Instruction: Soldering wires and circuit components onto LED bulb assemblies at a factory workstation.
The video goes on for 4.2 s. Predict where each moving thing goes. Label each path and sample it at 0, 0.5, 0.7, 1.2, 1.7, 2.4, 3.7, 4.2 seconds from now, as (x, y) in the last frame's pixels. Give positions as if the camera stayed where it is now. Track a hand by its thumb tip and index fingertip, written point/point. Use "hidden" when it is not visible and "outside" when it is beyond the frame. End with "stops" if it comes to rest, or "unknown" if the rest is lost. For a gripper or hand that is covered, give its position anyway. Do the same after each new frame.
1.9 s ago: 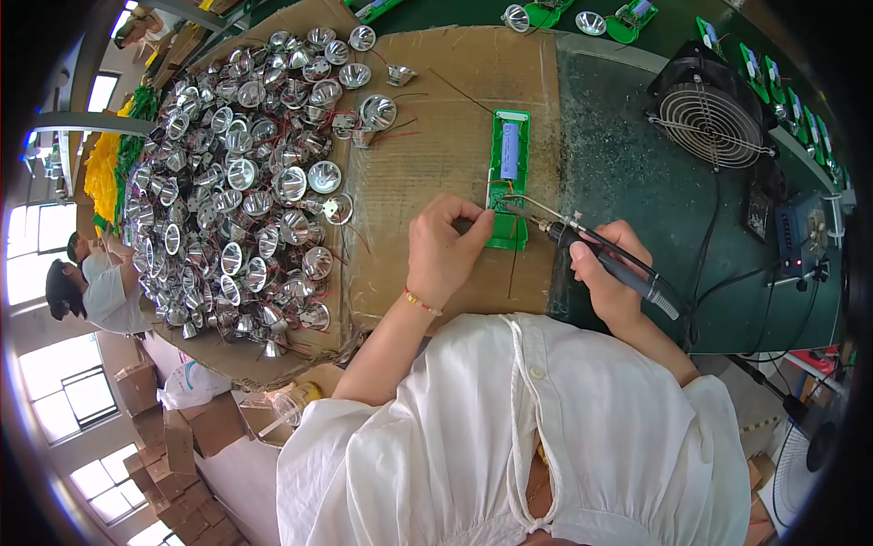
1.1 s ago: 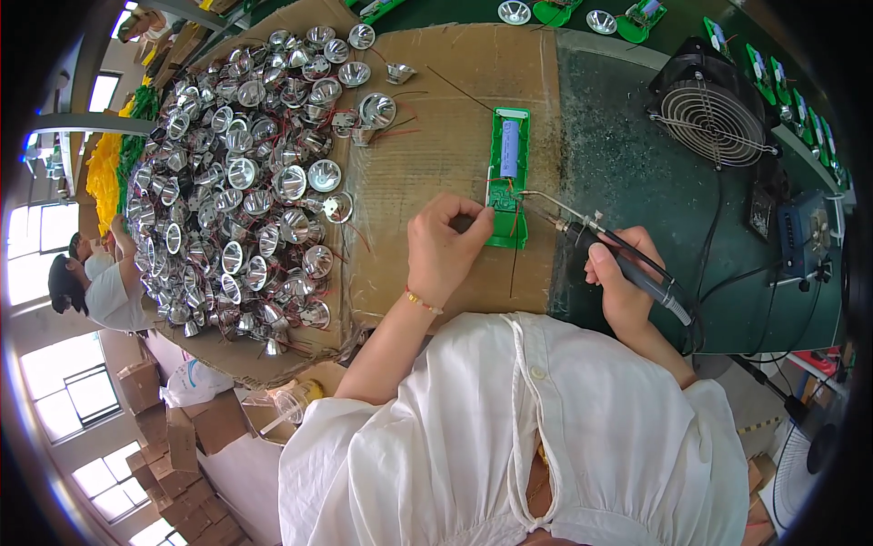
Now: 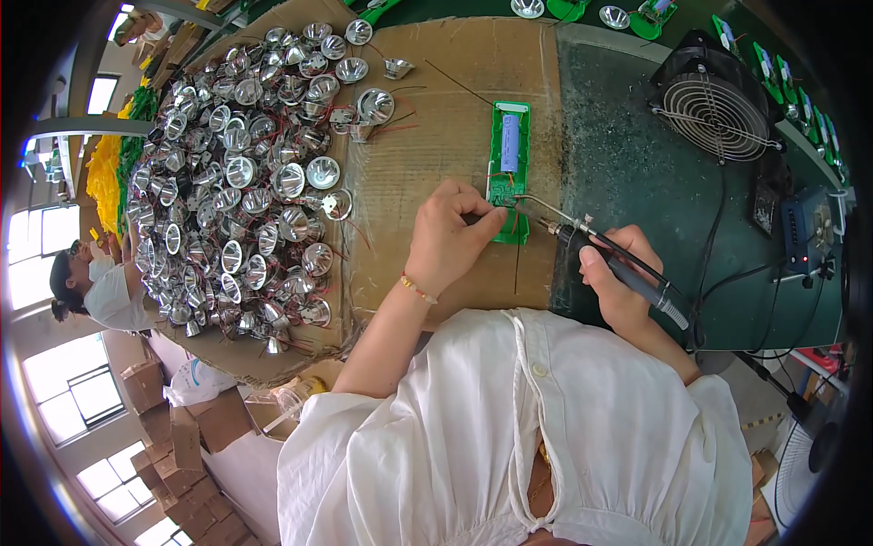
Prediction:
soldering iron with solder feeder: (617, 266) (630, 259) (640, 257) (646, 245) (648, 258) (647, 249) (599, 249) (608, 240)
green lamp housing with battery: (509, 173) (509, 173) (509, 173) (508, 160) outside stops
green lamp housing with battery: hidden hidden hidden outside outside (498, 112) (502, 157) (502, 157)
silver LED reflector cup: hidden hidden hidden (498, 247) outside stops
silver LED reflector cup: hidden hidden hidden hidden hidden (372, 103) (462, 236) (463, 235)
left hand: (498, 212)/(490, 213) (499, 213)/(489, 215) (498, 213)/(489, 215) (478, 213)/(475, 211) outside (499, 167)/(468, 107) (475, 189)/(466, 189) (474, 188)/(467, 190)
right hand: (583, 249)/(596, 245) (609, 242)/(618, 236) (618, 238)/(626, 235) (628, 230)/(635, 227) (619, 236)/(630, 237) (625, 230)/(633, 228) (564, 230)/(581, 228) (577, 221)/(587, 223)

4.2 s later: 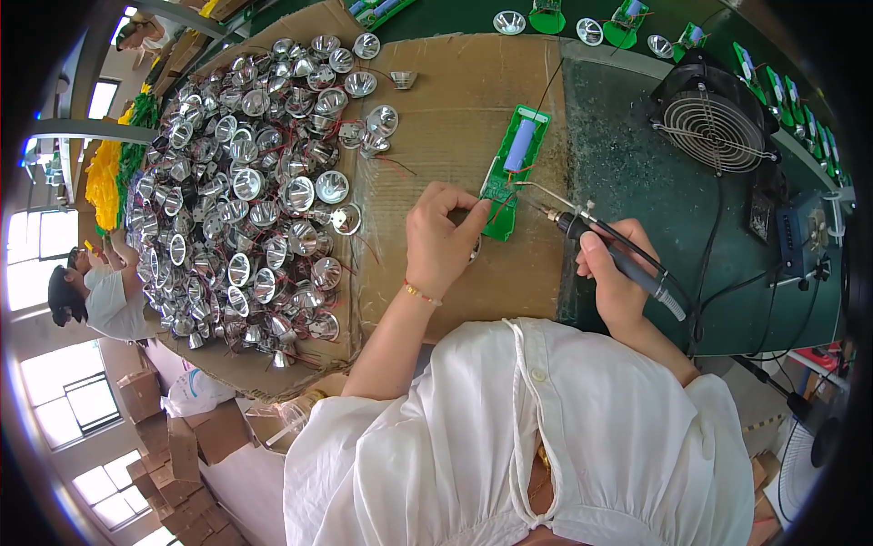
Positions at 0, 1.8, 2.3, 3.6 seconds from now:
soldering iron with solder feeder: (614, 253) (654, 259) (655, 265) (661, 252)
silver LED reflector cup: (473, 248) (529, 20) stops
left hand: (484, 203)/(476, 204) (477, 198)/(472, 199) (465, 7)/outside (401, 167)/(396, 157)
right hand: (584, 235)/(593, 236) (631, 235)/(636, 236) (630, 239)/(638, 242) (641, 229)/(644, 229)

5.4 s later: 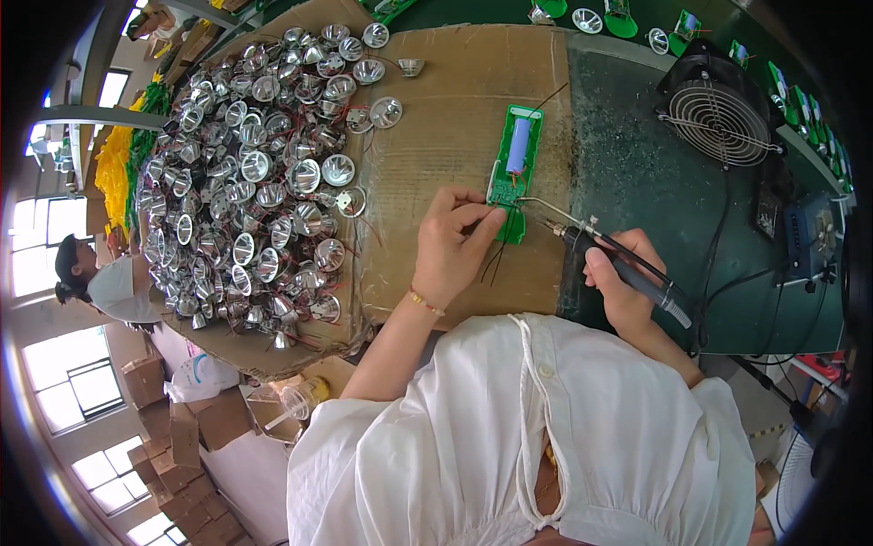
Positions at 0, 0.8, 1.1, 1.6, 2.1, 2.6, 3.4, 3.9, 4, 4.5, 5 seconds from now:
soldering iron with solder feeder: (622, 269) (627, 262) (634, 271) (588, 222) (533, 200) (534, 199) (656, 282) (623, 271) (621, 268) (618, 268) (639, 275)
left hand: (498, 214)/(494, 209) (504, 212)/(497, 211) (504, 211)/(497, 211) (485, 206)/(482, 200) (492, 206)/(490, 199) (491, 206)/(491, 201) (497, 212)/(493, 203) (498, 207)/(493, 204) (496, 206)/(491, 204) (496, 202)/(490, 200) (475, 184)/(473, 183)
right hand: (589, 250)/(600, 247) (599, 243)/(608, 241) (606, 252)/(616, 241) (556, 225)/(574, 179) (523, 202)/(514, 167) (524, 202)/(516, 164) (627, 269)/(638, 252) (597, 257)/(605, 250) (594, 254)/(603, 247) (588, 255)/(597, 247) (611, 255)/(621, 243)

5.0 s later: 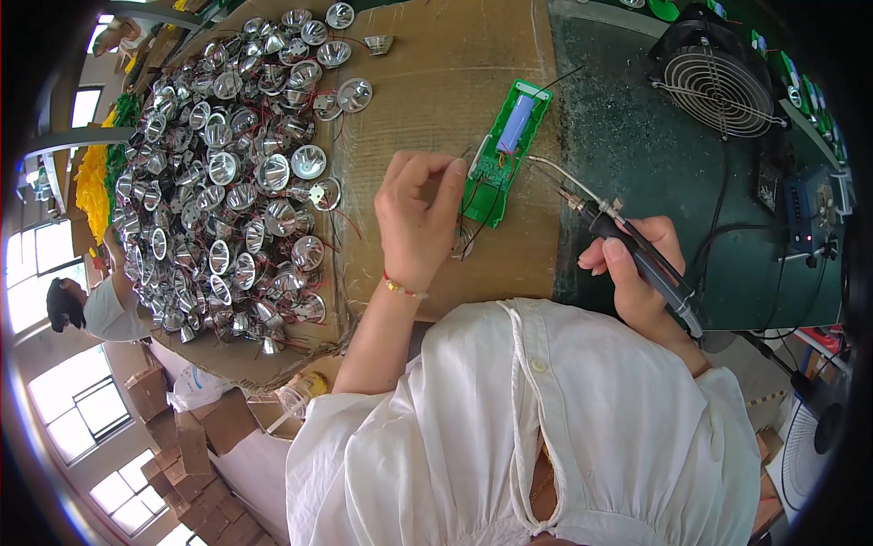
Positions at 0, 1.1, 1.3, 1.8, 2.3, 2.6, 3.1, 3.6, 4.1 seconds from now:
soldering iron with solder feeder: (641, 257) (663, 252) (663, 248) (657, 244) (659, 226) (661, 235) (661, 235) (651, 241) (627, 253)
green lamp housing with battery: (503, 153) (519, 143) (528, 87) outside stops
green lamp housing with battery: hidden outside outside outside (503, 150) stops
silver LED reflector cup: (461, 244) (473, 233) (509, 169) outside stops
silver LED reflector cup: hidden (335, 52) (335, 52) (335, 52) (335, 52) (335, 52) (377, 101) (428, 167) hidden
short black wire: (464, 154) (390, 106) (390, 106) (390, 106) (390, 106) (424, 128) hidden hidden hidden
left hand: (457, 164)/(454, 164) (458, 181)/(448, 183) (488, 131)/(474, 143) outside (433, 149)/(395, 130) (407, 137)/(398, 135) (368, 3)/(340, 17) (433, 119)/(431, 119) (479, 188)/(472, 191)
right hand: (611, 237)/(620, 221) (639, 231)/(645, 225) (638, 226)/(643, 219) (627, 221)/(633, 218) (637, 210)/(640, 208) (636, 211)/(640, 208) (632, 206)/(638, 203) (621, 224)/(631, 207) (590, 236)/(603, 227)

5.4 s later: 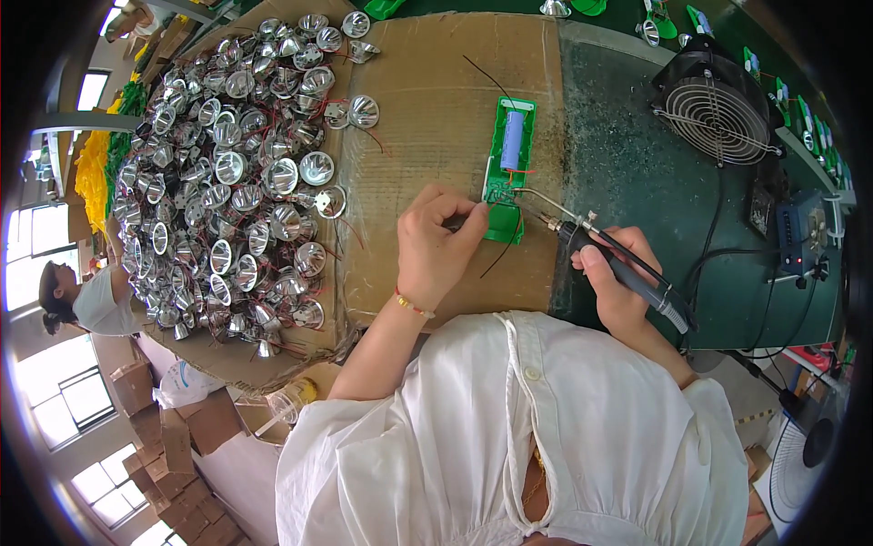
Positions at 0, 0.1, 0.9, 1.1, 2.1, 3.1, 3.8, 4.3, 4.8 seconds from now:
soldering iron with solder feeder: (618, 266) (614, 263) (627, 262) (643, 262) (653, 245) (623, 268) (615, 266) (612, 261) (611, 254)
green lamp housing with battery: (509, 171) (509, 171) (509, 171) (506, 165) outside stops
green lamp housing with battery: (383, 7) (383, 7) (383, 7) (383, 7) (454, 35) (494, 170) stops
silver LED reflector cup: hidden hidden (469, 250) (468, 248) outside stops
left hand: (481, 206)/(474, 211) (483, 209)/(477, 214) (479, 209)/(470, 214) (478, 201)/(471, 208) (463, 76)/(429, 56) (475, 209)/(469, 205) (475, 209)/(468, 212) (477, 204)/(469, 209) (483, 208)/(471, 212)
right hand: (585, 250)/(593, 241) (585, 245)/(592, 237) (595, 243)/(605, 235) (614, 239)/(623, 233) (623, 223)/(629, 219) (590, 252)/(599, 243) (581, 248)/(589, 241) (582, 244)/(588, 237) (573, 234)/(578, 229)

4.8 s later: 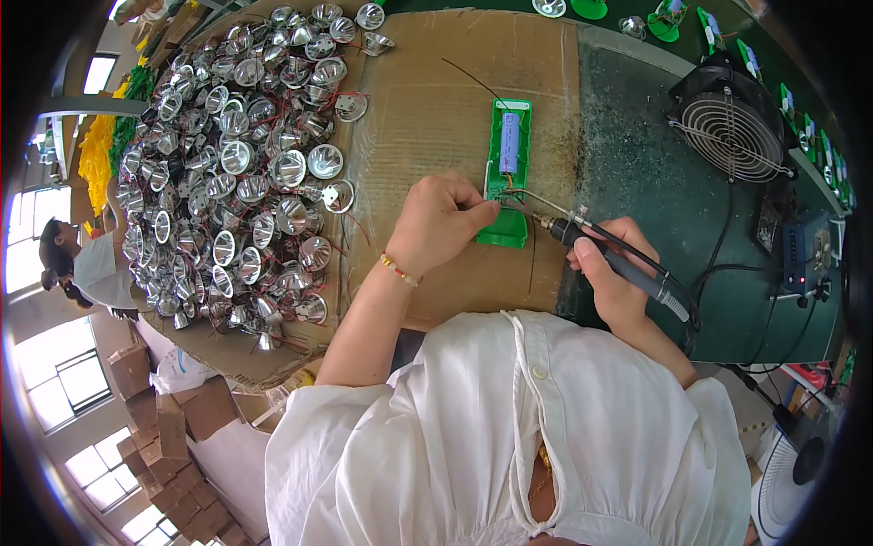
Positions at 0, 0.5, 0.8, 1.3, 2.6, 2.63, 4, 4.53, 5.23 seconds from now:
soldering iron with solder feeder: (618, 262) (630, 262) (660, 264) (653, 258) (656, 245) (656, 245) (623, 256) (610, 252) (614, 242)
green lamp housing with battery: (507, 172) (507, 172) (511, 168) outside stops
green lamp housing with battery: hidden hidden outside outside (502, 156) stops
silver LED reflector cup: hidden hidden (460, 246) outside stops
silver LED reflector cup: (377, 44) (377, 44) (377, 44) hidden (411, 81) (425, 111) hidden hidden (461, 243)
left hand: (493, 208)/(480, 212) (489, 203)/(475, 210) (477, 213)/(467, 219) outside (387, 64)/(393, 65) (402, 82)/(407, 81) (476, 188)/(468, 191) (465, 187)/(461, 193) (469, 189)/(462, 195)
right hand: (582, 240)/(586, 235) (596, 240)/(604, 233) (632, 237)/(638, 232) (622, 231)/(631, 232) (632, 219)/(634, 218) (634, 219)/(636, 217) (586, 232)/(596, 231) (577, 232)/(585, 227) (581, 219)/(587, 216)

